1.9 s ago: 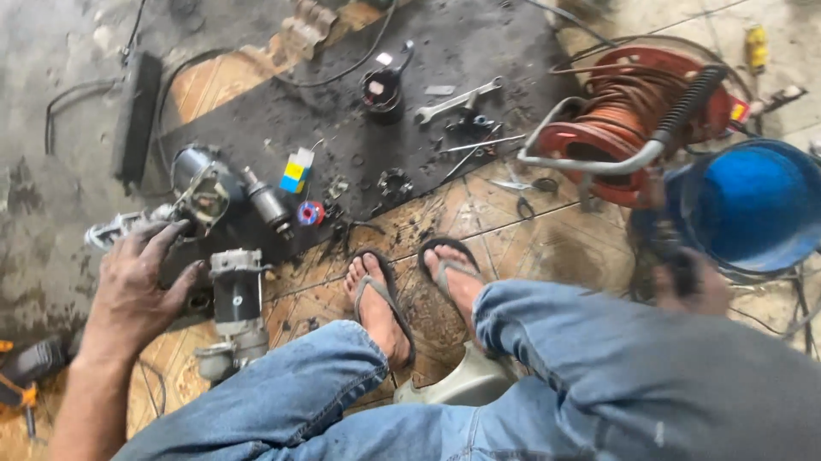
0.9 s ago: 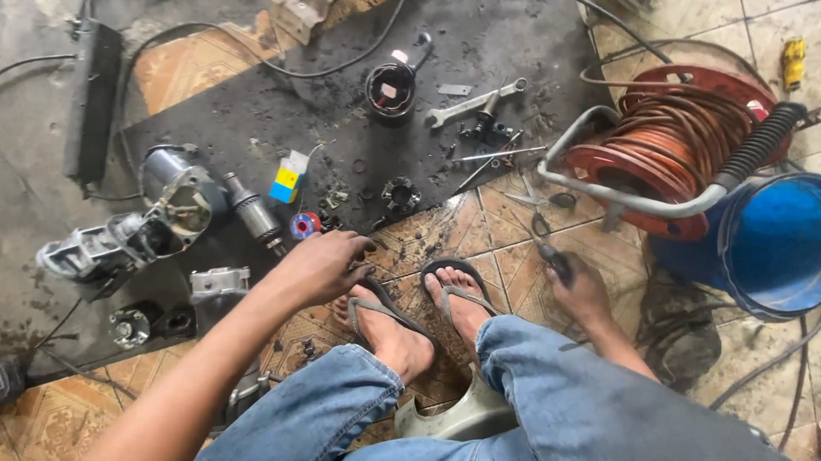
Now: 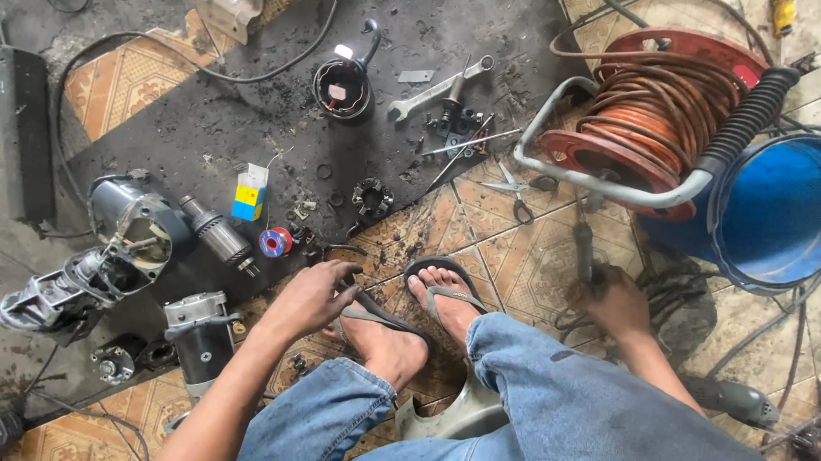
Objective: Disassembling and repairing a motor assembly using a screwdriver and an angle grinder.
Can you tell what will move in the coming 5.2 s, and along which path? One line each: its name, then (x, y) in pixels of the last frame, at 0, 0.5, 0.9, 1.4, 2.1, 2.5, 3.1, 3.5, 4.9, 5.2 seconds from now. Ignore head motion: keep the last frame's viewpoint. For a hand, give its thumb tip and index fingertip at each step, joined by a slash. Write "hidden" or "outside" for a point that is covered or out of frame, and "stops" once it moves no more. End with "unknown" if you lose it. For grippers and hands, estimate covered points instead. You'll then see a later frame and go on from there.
small blue, yellow and white box: (249, 193) (249, 193) (249, 193) (249, 193) (249, 193) (249, 193) (243, 242) (294, 330) (247, 207) (257, 212)
small carbon brush with copper lead: hidden hidden hidden hidden hidden hidden hidden hidden (440, 278) (453, 256)
left hand: (354, 292)/(357, 271) (359, 298)/(365, 279) (357, 298)/(362, 278) (372, 227)/(364, 176) (296, 248)/(290, 243) (223, 272)/(210, 263) (226, 263)/(207, 245) (296, 373)/(253, 357) (238, 215)/(222, 216) (306, 252)/(290, 239)
right hand: (572, 284)/(601, 269) (560, 290)/(580, 294) (568, 292)/(583, 289) (484, 187)/(487, 172) (451, 296)/(447, 289) (518, 304)/(514, 293) unknown

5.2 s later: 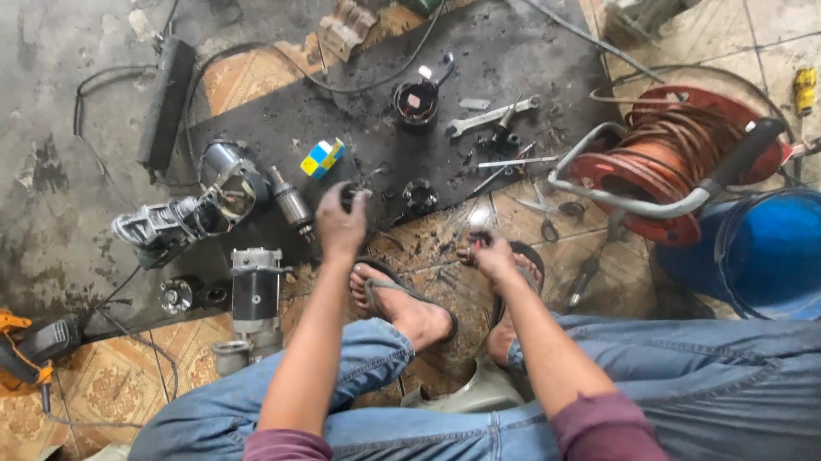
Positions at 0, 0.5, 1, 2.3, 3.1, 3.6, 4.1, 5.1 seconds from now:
small carbon brush with copper lead: (477, 241) (473, 239) (474, 272) (422, 273) (395, 298) (419, 293) hidden hidden
grey-green angle grinder: hidden hidden hidden (728, 449) outside outside outside (518, 226)
left hand: (360, 196)/(348, 185) (462, 267)/(468, 235) (476, 283)/(468, 272) (418, 285)/(421, 273) (392, 304)/(396, 295) (415, 303)/(416, 292) (492, 367)/(500, 356) (522, 358)/(488, 314)
right hand: (463, 245)/(461, 235) (463, 252)/(476, 202) (490, 276)/(478, 244) outside (710, 457)/outside unknown

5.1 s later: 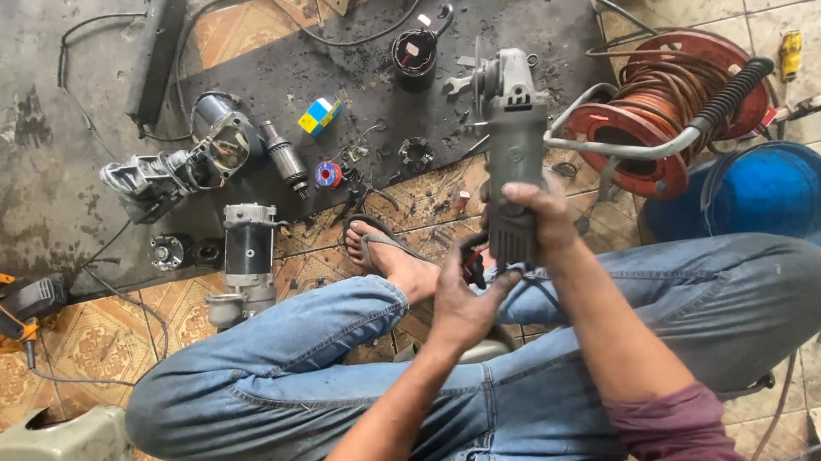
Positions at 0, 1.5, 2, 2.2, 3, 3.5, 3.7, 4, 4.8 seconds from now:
grey-green angle grinder: (516, 147) (488, 199) stops
left hand: (517, 269)/(485, 236) (429, 208)/(425, 200) (429, 205)/(425, 199) stops
right hand: (509, 183)/(504, 161) (501, 256)/(518, 197) stops

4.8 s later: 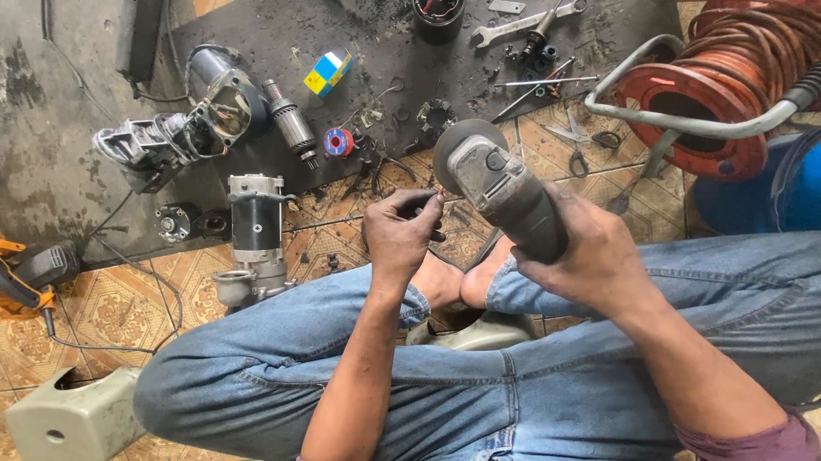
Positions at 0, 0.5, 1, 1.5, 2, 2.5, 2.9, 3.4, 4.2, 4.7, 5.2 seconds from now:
left hand: (439, 198)/(434, 195) (440, 198)/(435, 195) (439, 199)/(435, 195) (439, 199)/(440, 197) (435, 198)/(438, 198) (437, 198)/(439, 198) (439, 200)/(441, 198) (440, 202)/(442, 201) (441, 200)/(447, 205) stops

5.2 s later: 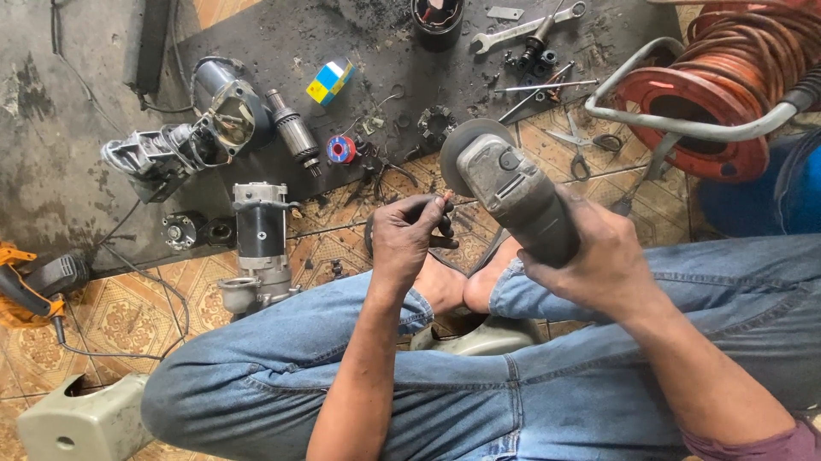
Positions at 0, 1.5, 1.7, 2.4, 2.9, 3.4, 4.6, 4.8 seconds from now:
small carbon brush with copper lead: (448, 195) (482, 168) (470, 185) (457, 184) stops
grey-green angle grinder: (516, 193) (603, 137) (584, 151) (519, 181) (515, 188) (515, 188) stops
left hand: (441, 199)/(448, 206) (477, 181)/(480, 170) (465, 196)/(468, 182) (460, 190)/(459, 188) stops
right hand: (520, 258)/(542, 195) (590, 211)/(631, 143) (571, 223)/(604, 164) (533, 251)/(558, 175) stops

